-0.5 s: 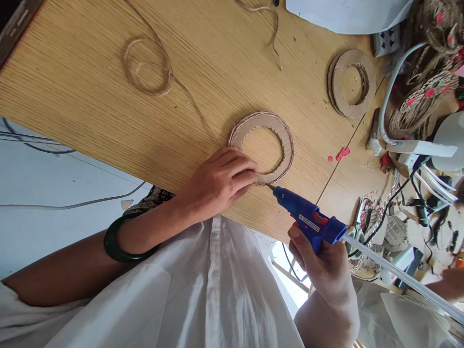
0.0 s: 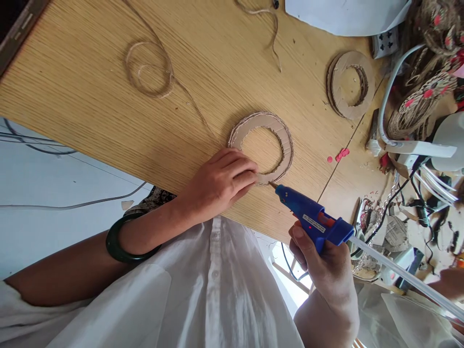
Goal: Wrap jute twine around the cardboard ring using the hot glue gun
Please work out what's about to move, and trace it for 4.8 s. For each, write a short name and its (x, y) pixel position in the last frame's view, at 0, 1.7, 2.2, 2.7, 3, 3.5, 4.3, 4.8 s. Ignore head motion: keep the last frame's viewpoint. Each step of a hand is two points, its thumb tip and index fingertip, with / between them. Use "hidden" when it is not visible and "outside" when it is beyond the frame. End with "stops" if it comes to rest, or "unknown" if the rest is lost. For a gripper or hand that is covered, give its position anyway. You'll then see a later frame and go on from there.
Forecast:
long jute twine strand: (170, 77) (189, 100) stops
left hand: (256, 179)/(258, 181) (256, 175)/(265, 173) (257, 175)/(265, 173) (257, 175)/(264, 174) (257, 176)/(263, 179) stops

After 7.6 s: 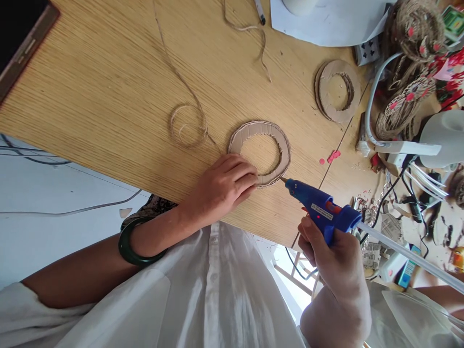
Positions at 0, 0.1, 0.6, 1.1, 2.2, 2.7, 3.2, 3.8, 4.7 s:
left hand: (256, 183)/(260, 183) (256, 184)/(260, 183) (256, 183)/(259, 183) (256, 183)/(259, 183) (260, 187)/(263, 185) (260, 187)/(263, 186) (260, 188)/(264, 186) (261, 188)/(264, 186) (266, 188)/(266, 185)

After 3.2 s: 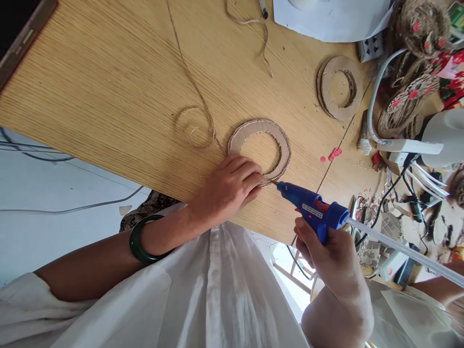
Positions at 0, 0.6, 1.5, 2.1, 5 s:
left hand: (261, 184)/(265, 183) (262, 185)/(265, 183) (267, 185)/(267, 182) (242, 190)/(250, 184) (257, 190)/(260, 183)

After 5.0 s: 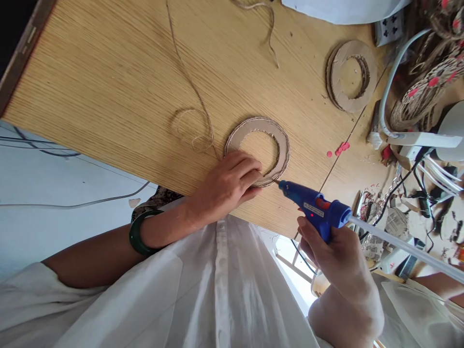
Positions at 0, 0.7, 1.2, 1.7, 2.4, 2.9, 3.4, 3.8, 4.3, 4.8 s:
blue hot glue gun: hidden (315, 206) (311, 208) (309, 207) (328, 205) (321, 196) (321, 197) (326, 194) stops

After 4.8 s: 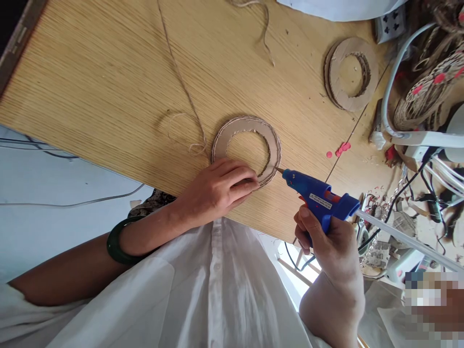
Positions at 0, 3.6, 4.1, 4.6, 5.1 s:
blue hot glue gun: (323, 196) (313, 211) (313, 209) (308, 212) (367, 166)
cardboard ring edged with twine: (246, 154) (247, 154) (248, 153) (248, 154) (255, 129)
long jute twine strand: (201, 129) (200, 129) (201, 126) (201, 127) (198, 111)
left hand: (255, 188)/(260, 185) (250, 190)/(255, 191) (251, 189)/(256, 190) (250, 190)/(256, 190) (273, 163)/(277, 165)
right hand: (300, 208)/(295, 209) (296, 223)/(305, 241) (295, 221)/(305, 238) (290, 223)/(298, 241) (335, 176)/(329, 194)

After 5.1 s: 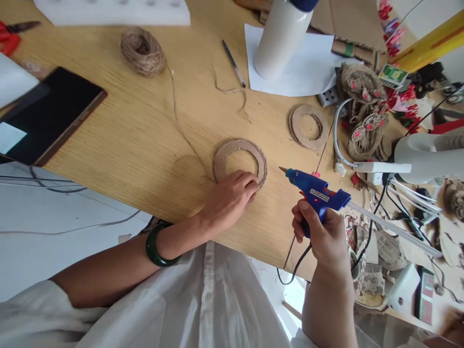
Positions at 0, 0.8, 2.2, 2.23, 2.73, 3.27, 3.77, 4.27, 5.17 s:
blue hot glue gun: (320, 191) (314, 176) (307, 174) (307, 175) (314, 177) (252, 157) (263, 165) (312, 178) (324, 178)
cardboard ring edged with twine: (240, 165) (243, 161) (243, 161) (243, 161) (243, 161) (243, 161) (243, 161) (243, 161) (259, 153)
long jute twine strand: (196, 155) (195, 138) (184, 158) (184, 159) (195, 141) (204, 145) (165, 117) (173, 115) (189, 110)
left hand: (256, 191)/(259, 193) (213, 168)/(220, 148) (195, 168)/(200, 166) (197, 167)/(198, 167) (200, 142)/(203, 137) (205, 139)/(209, 139) (123, 92)/(137, 87) unknown
right hand: (300, 200)/(300, 215) (299, 184)/(295, 193) (293, 184)/(290, 192) (293, 184)/(289, 191) (294, 190)/(289, 194) (247, 166)/(242, 177) (251, 171)/(246, 179) (294, 186)/(286, 188) (314, 182)/(306, 185)

